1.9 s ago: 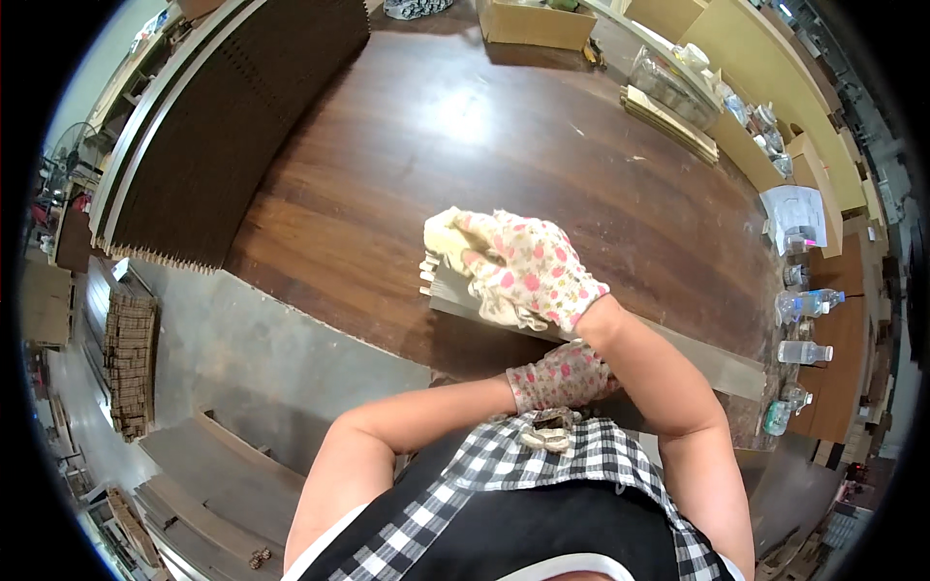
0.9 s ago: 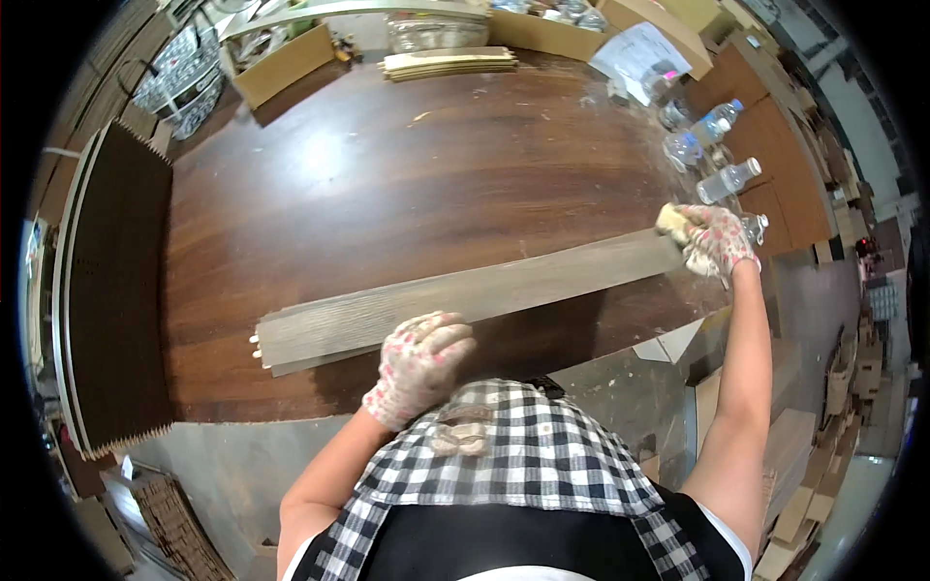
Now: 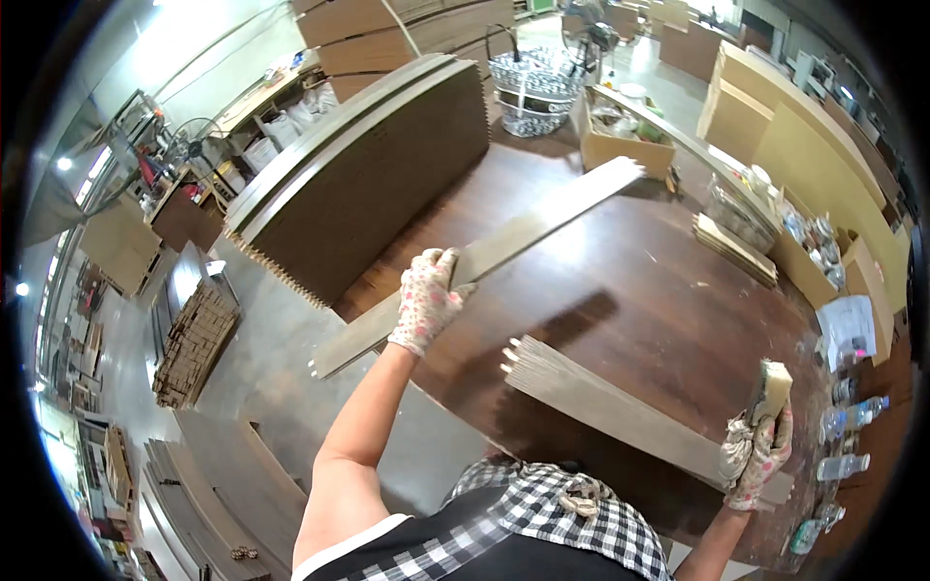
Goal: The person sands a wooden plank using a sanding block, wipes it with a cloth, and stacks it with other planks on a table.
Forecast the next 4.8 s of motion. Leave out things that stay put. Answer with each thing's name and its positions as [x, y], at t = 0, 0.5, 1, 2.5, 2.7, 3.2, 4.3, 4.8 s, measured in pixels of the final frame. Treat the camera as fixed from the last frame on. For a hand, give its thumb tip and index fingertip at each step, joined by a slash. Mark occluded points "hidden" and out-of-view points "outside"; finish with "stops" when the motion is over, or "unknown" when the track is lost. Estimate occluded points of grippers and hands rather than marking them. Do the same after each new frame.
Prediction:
yellow sanding block: [772, 389] [712, 347] [703, 340] [538, 374] [570, 400] [657, 424] [691, 414] [662, 409]
crumpled white cloth: [737, 447] [686, 411] [678, 403] [547, 433] [568, 455] [631, 475] [685, 468] [655, 466]
grey wooden plank with dowels: [472, 261] [345, 126] [334, 137] [404, 121] stops
grey wooden plank with dowels: [647, 426] [647, 426] [647, 426] [647, 426] [647, 426] [666, 431] [636, 422] [634, 423]
left hand: [472, 289]/[458, 251] [371, 141]/[354, 130] [376, 135]/[361, 130] [490, 333]/[498, 328] [484, 341]/[489, 331] [554, 386]/[581, 345] [576, 420]/[595, 416] [596, 420]/[612, 410]
right hand: [769, 422]/[779, 397] [716, 374]/[725, 351] [703, 359]/[714, 338] [549, 403]/[558, 375] [571, 425]/[577, 408] [638, 453]/[662, 439] [681, 440]/[703, 413] [661, 440]/[673, 419]

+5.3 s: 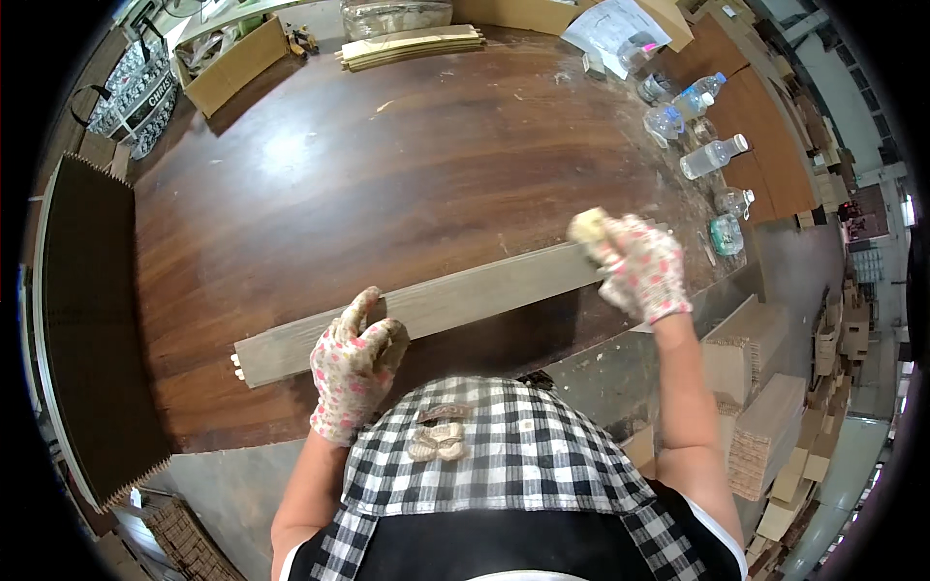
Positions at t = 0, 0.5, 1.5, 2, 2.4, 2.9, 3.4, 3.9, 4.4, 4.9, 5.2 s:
yellow sanding block: [591, 234] [681, 218] [542, 256] [675, 208] [663, 248] [294, 291] [233, 325] [341, 279] [477, 254] [577, 185] [587, 171]
crumpled white cloth: [619, 288] [688, 259] [570, 320] [681, 256] [658, 301] [359, 328] [283, 361] [398, 333] [527, 305] [602, 252] [595, 262]
grey wooden plank with dowels: [458, 298] [500, 290] [496, 284] [521, 280] [465, 290] [401, 299] [425, 294] [430, 299] [390, 309] [406, 301] [310, 312]
left hand: [395, 341]/[392, 327] [376, 348]/[379, 311] [417, 322]/[426, 283] [413, 329]/[425, 296] [403, 322]/[408, 301] [429, 361]/[438, 343] [446, 356]/[450, 327] [441, 365]/[448, 341] [434, 362]/[441, 345] [434, 315]/[431, 273] [343, 316]/[312, 274]
right hand: [602, 260]/[607, 230] [677, 217]/[677, 215] [561, 290]/[564, 245] [683, 216]/[687, 201] [672, 262]/[680, 252] [329, 304]/[308, 269] [254, 345]/[238, 317] [366, 297]/[358, 272] [500, 259]/[498, 235] [599, 199]/[599, 172] [615, 220]/[608, 173]

